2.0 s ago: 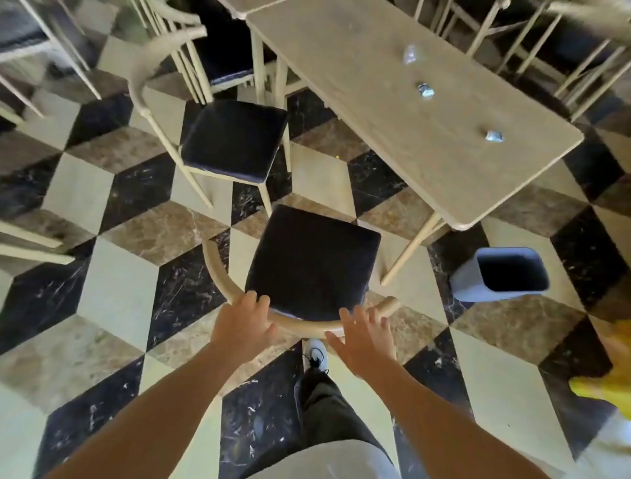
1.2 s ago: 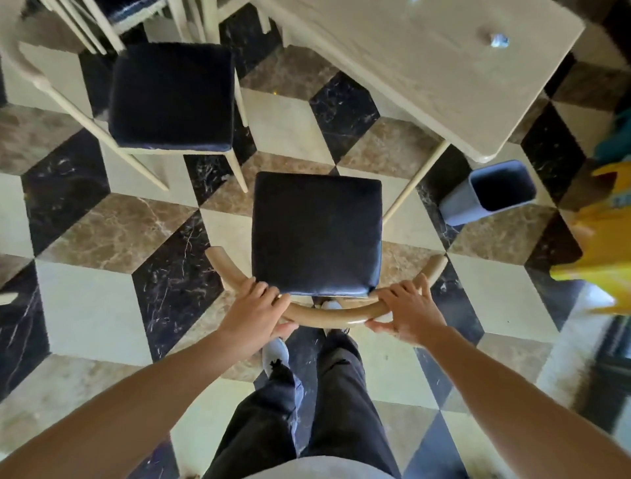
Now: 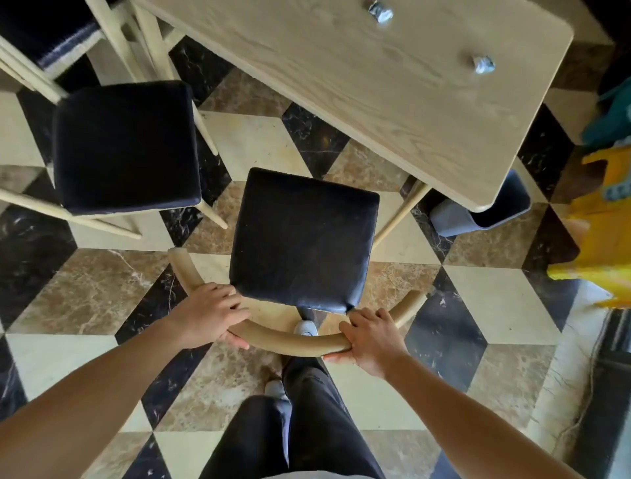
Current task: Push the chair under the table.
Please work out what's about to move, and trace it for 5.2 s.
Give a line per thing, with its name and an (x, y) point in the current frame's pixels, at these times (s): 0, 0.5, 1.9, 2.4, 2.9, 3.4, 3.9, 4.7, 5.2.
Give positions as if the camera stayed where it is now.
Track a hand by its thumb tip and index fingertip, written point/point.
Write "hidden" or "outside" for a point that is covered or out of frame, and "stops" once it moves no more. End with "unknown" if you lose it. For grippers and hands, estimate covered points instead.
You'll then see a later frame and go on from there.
wooden chair with black seat: (303, 255) (300, 209) (330, 187) (328, 189) (336, 179) (324, 177) stops
wooden chair with black seat: (118, 148) (118, 148) (118, 148) (118, 148) (118, 148) (118, 148) (118, 148) (105, 144) (105, 142)
left hand: (249, 340)/(238, 312) (236, 263)/(234, 243) (285, 184)/(276, 174) (284, 176)/(283, 170) (213, 149)/(204, 150) outside outside outside outside
right hand: (325, 350)/(351, 338) (302, 289)/(331, 287) (342, 218)/(364, 224) (341, 212)/(360, 221) (285, 201)/(310, 192) (42, 246)/(57, 238) outside outside outside

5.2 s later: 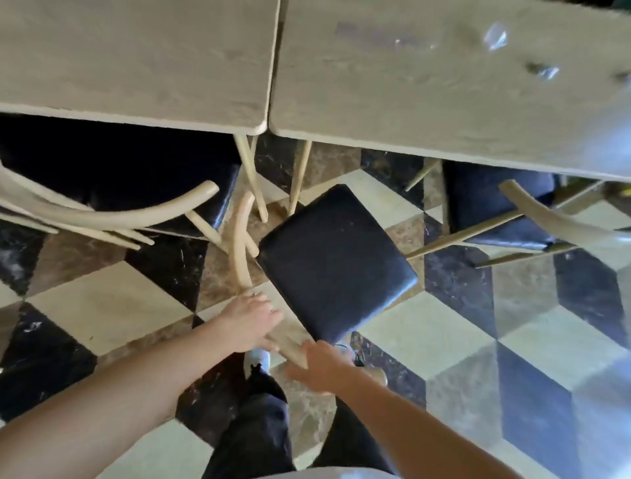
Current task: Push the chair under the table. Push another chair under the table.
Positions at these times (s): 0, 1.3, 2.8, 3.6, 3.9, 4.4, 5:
wooden chair with black seat: (325, 269) (352, 257) (366, 202) (380, 193) (400, 184) (400, 184) hidden
left hand: (279, 344)/(271, 319) (306, 310)/(304, 285) (381, 223)/(368, 205) (389, 210)/(379, 208) (484, 213)/(470, 215) outside outside
right hand: (288, 367)/(308, 348) (353, 351)/(362, 332) (429, 238)/(430, 221) (461, 219)/(446, 211) (545, 219)/(535, 221) outside outside

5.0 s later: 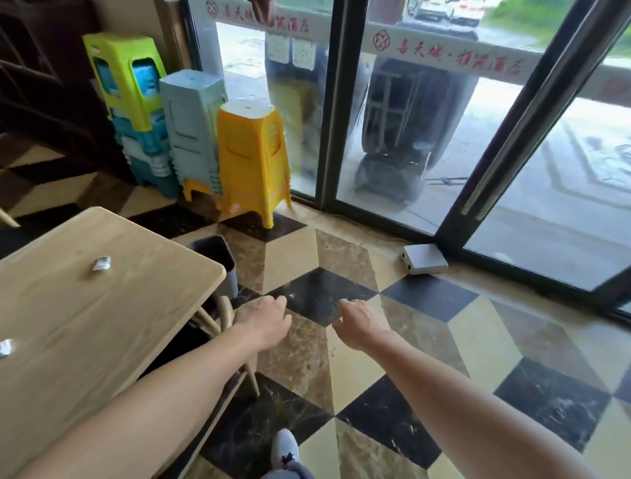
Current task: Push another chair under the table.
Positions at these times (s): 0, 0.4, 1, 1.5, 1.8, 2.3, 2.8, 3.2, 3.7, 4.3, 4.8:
left hand: (290, 308)/(282, 301) (270, 251)/(261, 254) (266, 185)/(261, 191) (245, 151)/(240, 157) (218, 132)/(213, 137) (157, 116)/(154, 122) (105, 109)/(103, 116) (62, 108)/(62, 119) outside outside outside
right hand: (341, 315)/(343, 317) (311, 254)/(318, 258) (294, 184)/(299, 188) (271, 149)/(275, 151) (241, 127)/(246, 126) (179, 109)/(183, 112) (123, 100)/(126, 104) (76, 100)/(78, 105) outside outside outside

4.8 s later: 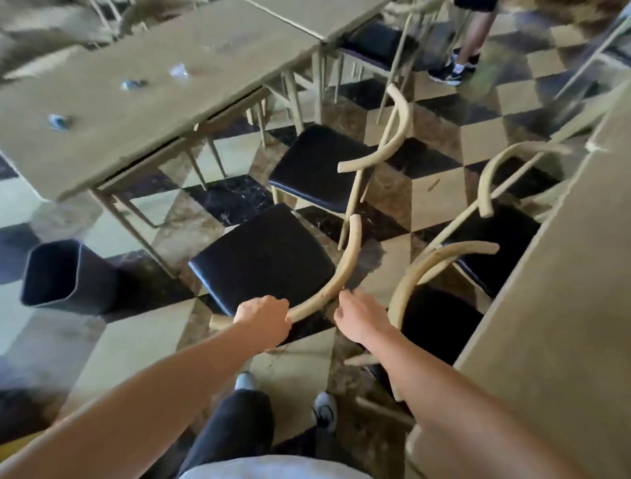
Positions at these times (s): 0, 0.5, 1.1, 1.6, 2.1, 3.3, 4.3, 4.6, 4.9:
wooden chair with black seat: (268, 267) (268, 267) (268, 272) (266, 272) (252, 260) (226, 222) (197, 201) stops
left hand: (287, 312)/(280, 310) (285, 325)/(271, 315) (299, 322)/(280, 318) (297, 315)/(277, 314) (265, 298)/(247, 297) (222, 237)/(205, 237) (201, 200)/(181, 204) (200, 200)/(179, 203) (187, 199)/(165, 202)
right hand: (336, 305)/(341, 301) (322, 308)/(325, 290) (318, 308)/(320, 292) (312, 304)/(319, 291) (280, 290)/(293, 278) (233, 231)/(254, 226) (209, 193)/(225, 183) (207, 191)/(225, 183) (194, 190)/(213, 182)

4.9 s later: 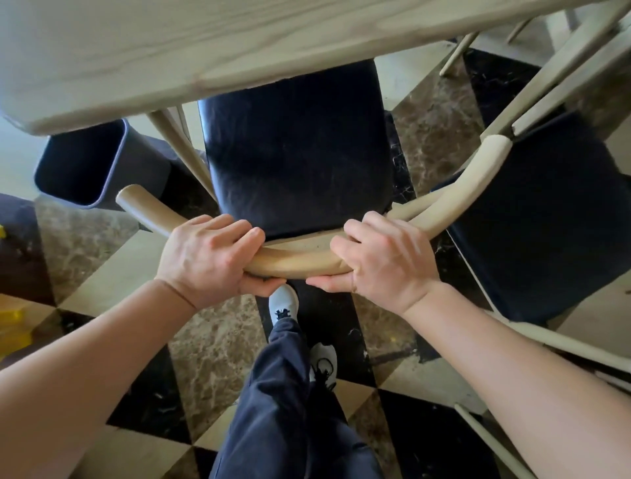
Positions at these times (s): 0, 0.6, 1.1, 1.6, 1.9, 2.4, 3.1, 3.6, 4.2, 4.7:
wooden chair with black seat: (542, 222) (542, 222) (542, 222) (542, 222) (542, 222) (552, 227) (548, 227) (553, 216) (546, 168) (545, 129)
left hand: (285, 267)/(239, 246) (278, 243)/(238, 222) (280, 252)/(241, 228) (411, 232)/(400, 208) outside outside outside outside outside (630, 203)/(629, 173)
right hand: (309, 269)/(356, 255) (300, 245)/(347, 233) (303, 250)/(346, 232) (583, 292)/(560, 259) outside outside outside outside outside outside

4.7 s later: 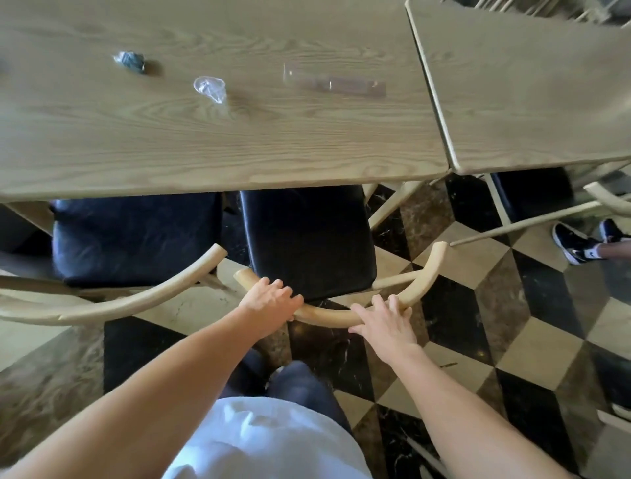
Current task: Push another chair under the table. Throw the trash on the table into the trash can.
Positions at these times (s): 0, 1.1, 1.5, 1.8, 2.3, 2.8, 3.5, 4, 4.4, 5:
wooden chair with black seat: (311, 247) (310, 237) (311, 237) (310, 236) (308, 229) (310, 225) (291, 230) stops
left hand: (291, 312)/(299, 292) (279, 296)/(285, 277) (283, 304)/(291, 279) (286, 302)/(293, 277) (299, 283)/(293, 263) (290, 287)/(292, 256) (209, 216)/(205, 215) outside outside outside
right hand: (352, 329)/(353, 304) (339, 308)/(341, 290) (344, 311)/(345, 294) (347, 307)/(347, 289) (343, 294)/(345, 277) (344, 287)/(349, 269) (287, 182)/(294, 189) (90, 109)/(103, 118) (3, 110)/(19, 119) (106, 65)/(112, 65)

